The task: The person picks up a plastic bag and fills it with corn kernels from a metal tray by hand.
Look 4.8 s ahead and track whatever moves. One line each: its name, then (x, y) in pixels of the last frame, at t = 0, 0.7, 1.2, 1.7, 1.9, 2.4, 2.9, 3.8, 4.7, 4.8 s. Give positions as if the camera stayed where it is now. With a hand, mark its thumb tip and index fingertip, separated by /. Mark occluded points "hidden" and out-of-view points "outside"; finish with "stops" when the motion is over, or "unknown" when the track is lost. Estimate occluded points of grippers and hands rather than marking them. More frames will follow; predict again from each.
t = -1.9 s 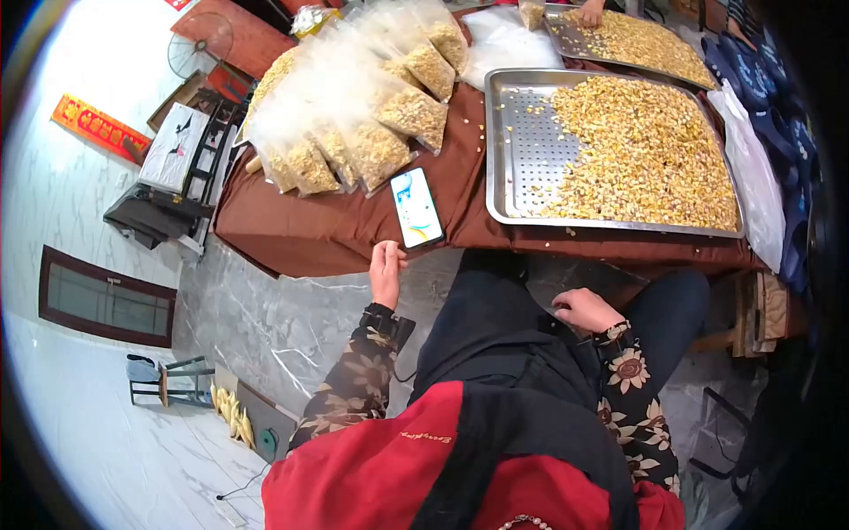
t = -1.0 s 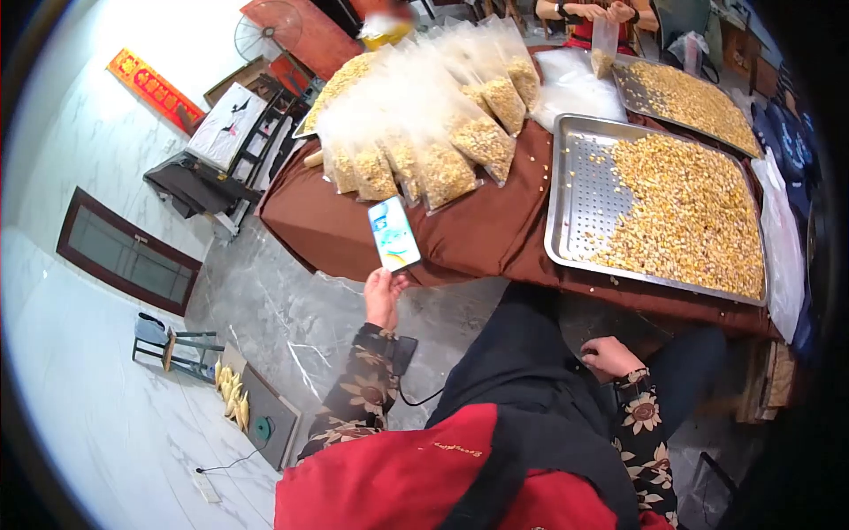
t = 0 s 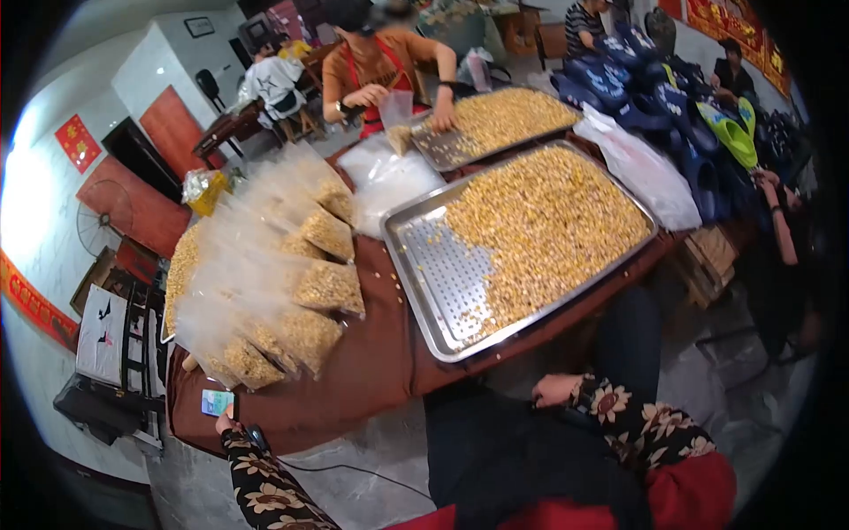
clear plastic bag: hidden hidden hidden hidden (387, 190) (397, 178) (468, 224) (501, 372) (472, 397) (470, 396)
left hand: (221, 411)/(226, 412) (377, 220)/(367, 213) (423, 188)/(394, 195) (410, 195)/(393, 194) (408, 192)/(398, 190) (373, 173)/(373, 175) (421, 257)/(426, 261) (389, 408)/(422, 389) (448, 383)/(437, 374) (445, 383)/(434, 374)
right hand: (538, 407)/(535, 400) (539, 386)/(533, 382) (539, 364)/(542, 365) (545, 362)/(546, 364) (541, 364)/(541, 365) (537, 368)/(540, 367) (527, 296)/(515, 301) (520, 337)/(524, 341) (479, 388)/(474, 378) (481, 388)/(476, 379)

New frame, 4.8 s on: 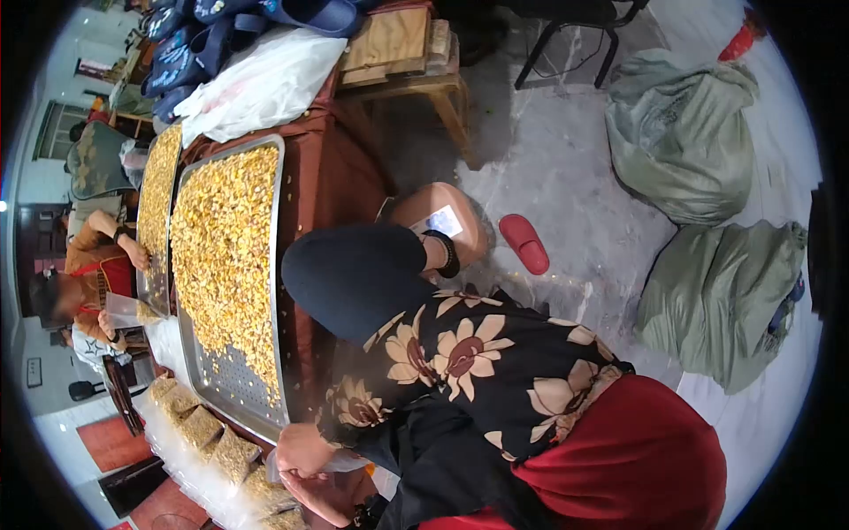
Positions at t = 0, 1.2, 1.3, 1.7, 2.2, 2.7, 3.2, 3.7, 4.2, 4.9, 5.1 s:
clear plastic bag: (322, 462) (315, 481) (329, 480) (337, 483) (345, 486) (330, 481) (307, 514) (261, 515) (268, 448) (276, 463) (285, 464)
left hand: (302, 472)/(296, 469) (299, 492)/(261, 493) (322, 493)/(296, 490) (347, 500)/(348, 503) (346, 491)/(347, 497) (343, 494)/(329, 486) (322, 525)/(289, 516) (277, 519)/(257, 507) (256, 454)/(253, 457) (264, 449)/(262, 447) (262, 449)/(262, 447)
right hand: (304, 472)/(298, 465) (306, 474)/(305, 465) (317, 479)/(314, 471) (343, 518)/(335, 519) (360, 476)/(355, 475) (341, 475)/(335, 474) (325, 508)/(318, 508) (269, 490)/(241, 486) (265, 418)/(239, 425) (238, 393)/(237, 395) (234, 352)/(222, 342)

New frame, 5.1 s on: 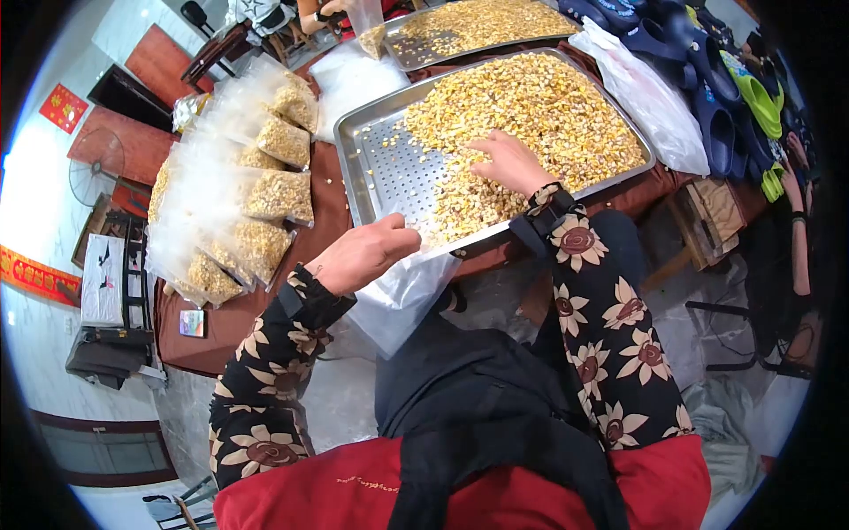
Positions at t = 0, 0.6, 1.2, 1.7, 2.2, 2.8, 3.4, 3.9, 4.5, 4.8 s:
clear plastic bag: (402, 289) (421, 282) (441, 292) (436, 296) (442, 287) (435, 297) stops
left hand: (409, 253)/(406, 250) (433, 245)/(430, 242) (444, 261)/(445, 253) (440, 262)/(436, 261) (449, 254)/(448, 249) (442, 261)/(439, 258) (445, 265)/(444, 260) (447, 265)/(446, 257) (436, 263)/(432, 261) (437, 266)/(435, 262)
right hand: (470, 171)/(467, 152) (451, 181)/(451, 177) (436, 249)/(429, 246) (470, 216)/(462, 195) (443, 204)/(436, 207) (484, 213)/(477, 197) (477, 186)/(474, 186) (444, 248)/(428, 248) (455, 212)/(454, 198) (462, 188)/(459, 187)

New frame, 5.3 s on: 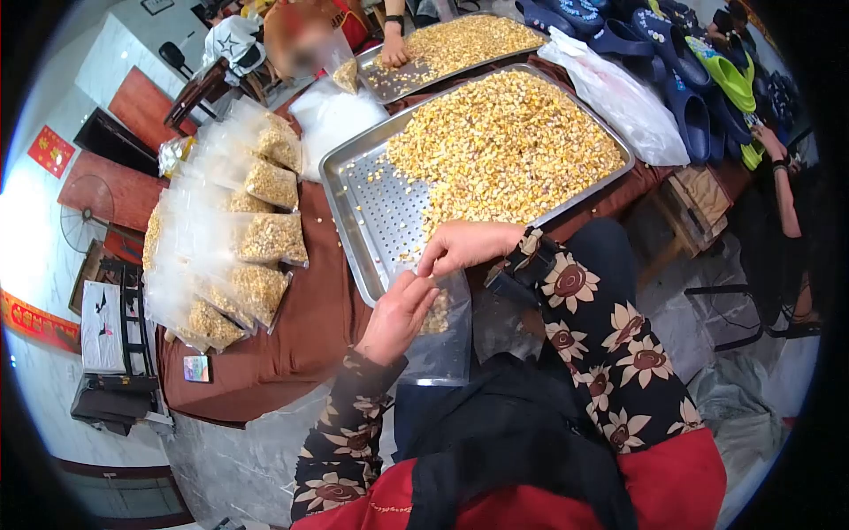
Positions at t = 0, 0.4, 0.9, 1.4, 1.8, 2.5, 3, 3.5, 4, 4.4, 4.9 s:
clear plastic bag: (435, 326) (437, 327) (438, 327) (441, 327) (444, 328) (443, 330) (432, 333) (434, 339) (428, 341) (434, 340) (427, 344)
left hand: (434, 293)/(432, 289) (431, 298)/(430, 294) (436, 299)/(436, 293) (436, 299)/(436, 294) (437, 301)/(435, 296) (441, 307)/(439, 302) (429, 315)/(429, 310) (432, 324)/(432, 318) (429, 328)/(429, 322) (437, 331)/(438, 325) (428, 336)/(428, 331)
right hand: (438, 275)/(426, 273) (460, 244)/(450, 223) (434, 237)/(430, 238) (451, 206)/(446, 194) (469, 186)/(472, 167) (580, 109)/(573, 119) (515, 137)/(512, 142) (436, 176)/(439, 184) (579, 132)/(585, 143) (504, 153)/(512, 153) (552, 177)/(565, 169)

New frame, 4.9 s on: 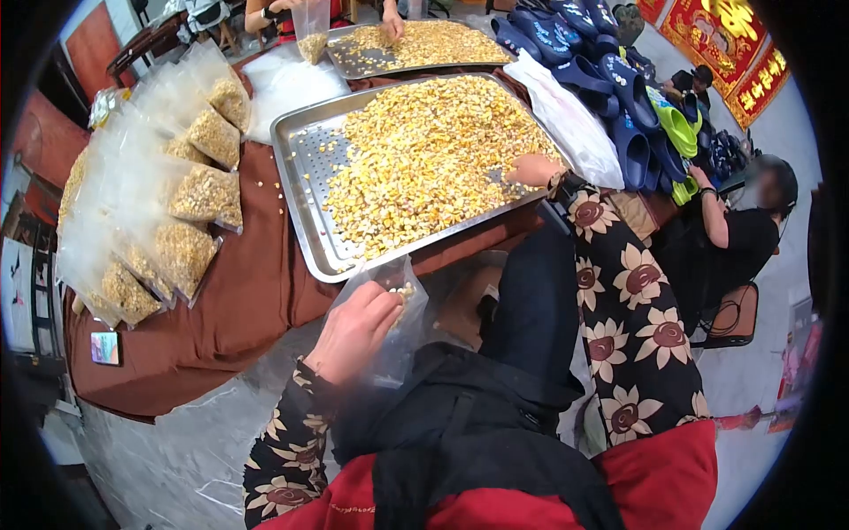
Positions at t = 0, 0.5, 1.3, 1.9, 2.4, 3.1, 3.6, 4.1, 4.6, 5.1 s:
left hand: (397, 310)/(396, 305) (400, 313)/(400, 308) (404, 279)/(403, 271) (391, 275)/(391, 271) (388, 279)/(394, 268) (378, 281)/(386, 273) (386, 280)/(386, 275) stops
right hand: (503, 178)/(514, 174) (448, 182)/(455, 182) (404, 245)/(396, 250) (412, 192)/(404, 179) (415, 176)/(410, 169) (391, 226)/(376, 230) (400, 174)/(395, 167) (375, 228)/(372, 236) (398, 198)/(390, 179) (423, 176)/(421, 169)

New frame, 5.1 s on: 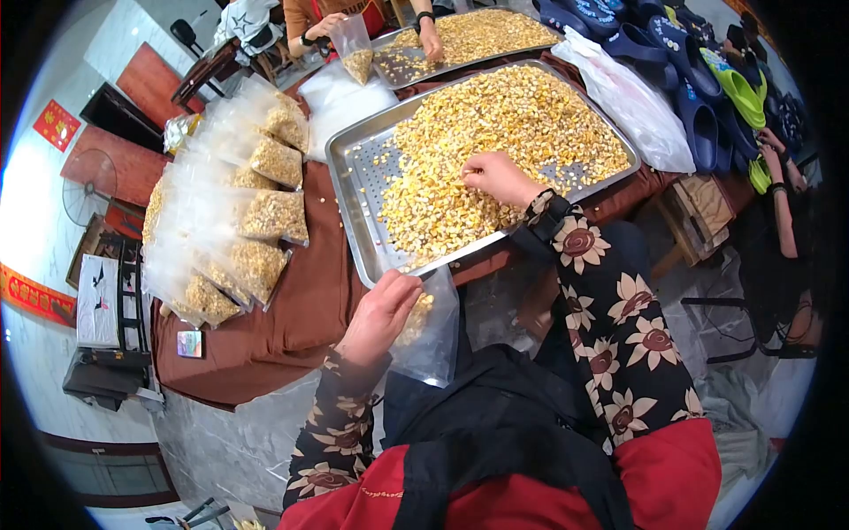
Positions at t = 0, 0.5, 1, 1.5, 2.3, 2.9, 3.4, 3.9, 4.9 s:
clear plastic bag: (424, 326) (426, 326) (423, 327) (422, 327) (412, 325) (402, 332) (415, 345) (418, 342) (433, 351)
left hand: (418, 294)/(418, 288) (420, 295)/(421, 287) (415, 295)/(414, 290) (415, 296)/(414, 291) (403, 292)/(402, 287) (388, 311)/(387, 306) (406, 350)/(402, 345) (399, 334)/(394, 329) (421, 348)/(418, 342)
right hand: (463, 182)/(462, 175) (403, 256)/(405, 261) (419, 210)/(416, 205) (449, 180)/(450, 176) (425, 236)/(421, 235) (459, 276)/(465, 273) (466, 282)/(460, 269) (438, 293)/(448, 283) (502, 266)/(494, 250)

